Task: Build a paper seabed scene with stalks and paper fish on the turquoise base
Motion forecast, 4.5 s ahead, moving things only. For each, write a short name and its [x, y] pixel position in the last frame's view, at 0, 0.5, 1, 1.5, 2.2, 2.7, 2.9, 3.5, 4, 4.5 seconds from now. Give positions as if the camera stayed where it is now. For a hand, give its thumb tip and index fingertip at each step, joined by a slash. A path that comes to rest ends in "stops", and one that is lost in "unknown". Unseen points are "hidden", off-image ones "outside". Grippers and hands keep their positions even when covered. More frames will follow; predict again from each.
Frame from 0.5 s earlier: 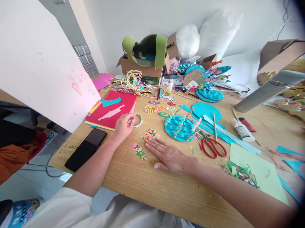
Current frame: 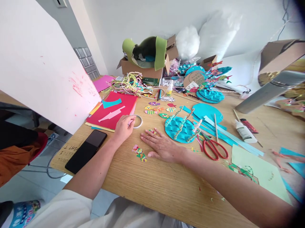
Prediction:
green paper fish: [164, 116] [164, 116] [164, 116] [164, 116] [164, 116] [164, 116] [164, 116] [164, 116] [162, 110] [164, 166]
pile of colorful paper dots: [152, 132] [152, 134] [150, 127] [152, 129] [150, 126] stops
left hand: [133, 121]/[136, 118] [134, 121]/[137, 117] [133, 121]/[136, 118] [133, 122]/[136, 117] [134, 122]/[137, 118] [133, 122]/[136, 117] [132, 121]/[135, 116] [166, 110]/[163, 107] [161, 108]/[158, 105] [155, 162]/[156, 164]
right hand: [145, 157]/[139, 138] [158, 177]/[147, 148] [144, 155]/[141, 133] [152, 167]/[147, 140] [147, 159]/[147, 138] [132, 185]/[127, 152] [134, 167]/[130, 140] [162, 174]/[156, 154] [177, 179]/[170, 164] [190, 164]/[182, 157]

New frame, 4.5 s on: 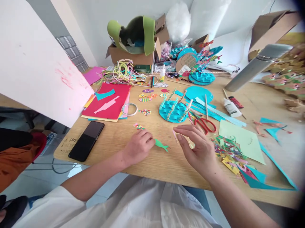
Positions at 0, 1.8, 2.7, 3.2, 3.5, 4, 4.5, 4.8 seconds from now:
green paper fish: [160, 145] [160, 149] [160, 149] [159, 144] [161, 136] [164, 128] [162, 128] [162, 128]
pink paper fish: [144, 99] hidden hidden hidden hidden [160, 140] [149, 142] [151, 143]
right hand: [180, 137]/[173, 132] [176, 146]/[172, 143] [185, 145]/[182, 145] [185, 140]/[181, 140] [183, 144]/[179, 143] [168, 143]/[166, 144] [151, 150]/[150, 145] [157, 145]/[154, 142]

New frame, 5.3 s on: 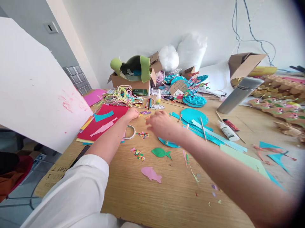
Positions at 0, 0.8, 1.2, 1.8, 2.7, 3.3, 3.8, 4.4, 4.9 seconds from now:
yellow paper fish: [141, 117] [128, 181] [128, 182] [129, 181] [128, 180] [132, 171] [132, 173] stops
orange paper fish: [147, 118] [147, 118] [152, 119] [158, 138] [176, 191] [173, 177] [171, 178] [177, 180] [177, 180]
left hand: [142, 114]/[139, 113] [116, 187]/[132, 179] [116, 190]/[130, 180] [115, 191]/[130, 179] [118, 193]/[131, 183] [126, 189]/[136, 178] [127, 187]/[136, 176] [150, 114]/[149, 113] [146, 111]/[144, 109]
right hand: [148, 127]/[149, 126] [141, 116]/[142, 113] [143, 113]/[149, 115] unknown

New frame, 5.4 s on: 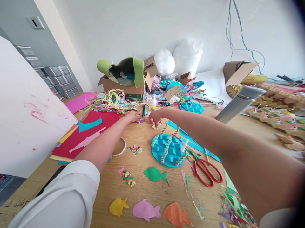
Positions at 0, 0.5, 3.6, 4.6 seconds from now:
purple paper fish: [140, 120] [137, 119] outside outside
pale green paper fish: [155, 126] [157, 126] outside outside
red paper fish: [152, 120] hidden [166, 108] outside
right hand: [158, 131]/[153, 126] [149, 122]/[157, 123] [165, 112]/[164, 109] outside

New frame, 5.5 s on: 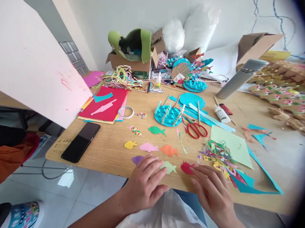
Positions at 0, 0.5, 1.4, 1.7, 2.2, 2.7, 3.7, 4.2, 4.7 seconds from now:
white tape roll: [126, 113] [126, 113] [159, 112] [158, 114] [152, 114] [153, 112] [170, 157] stops
red-handled scissors: [193, 128] [193, 128] [193, 128] [193, 128] [193, 128] [191, 129] [201, 194] [195, 193] [193, 189]
left hand: [166, 186]/[168, 169] [127, 119]/[127, 118] [162, 121]/[162, 122] [162, 127]/[165, 126] [157, 123]/[158, 123] [155, 116]/[151, 113] [174, 163]/[176, 153] [176, 165]/[178, 157] [176, 163]/[179, 156]

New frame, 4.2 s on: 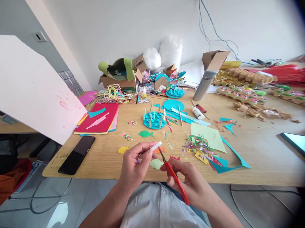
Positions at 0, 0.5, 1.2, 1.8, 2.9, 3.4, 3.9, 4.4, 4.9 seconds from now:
white tape roll: [152, 149] [151, 149] [152, 150] [152, 147] [136, 132] [145, 137] [146, 137] [142, 141] [154, 171]
red-handled scissors: [172, 172] [171, 170] [172, 170] [171, 169] [167, 167] [171, 155] [170, 152] [182, 157] [180, 153]
left hand: [153, 150]/[156, 146] [153, 149]/[156, 145] [153, 150]/[157, 147] [152, 149]/[154, 138] [149, 143]/[150, 146] [155, 152]/[157, 153] [155, 152]/[159, 145] [150, 156]/[154, 140] [164, 171]/[175, 167]
right hand: [162, 179]/[169, 183] [159, 175]/[166, 180] [162, 173]/[166, 179] [166, 167]/[172, 175] [165, 168]/[172, 168] [163, 153]/[166, 153] [163, 153]/[167, 153] [176, 159]/[181, 160] [180, 158]/[182, 157]

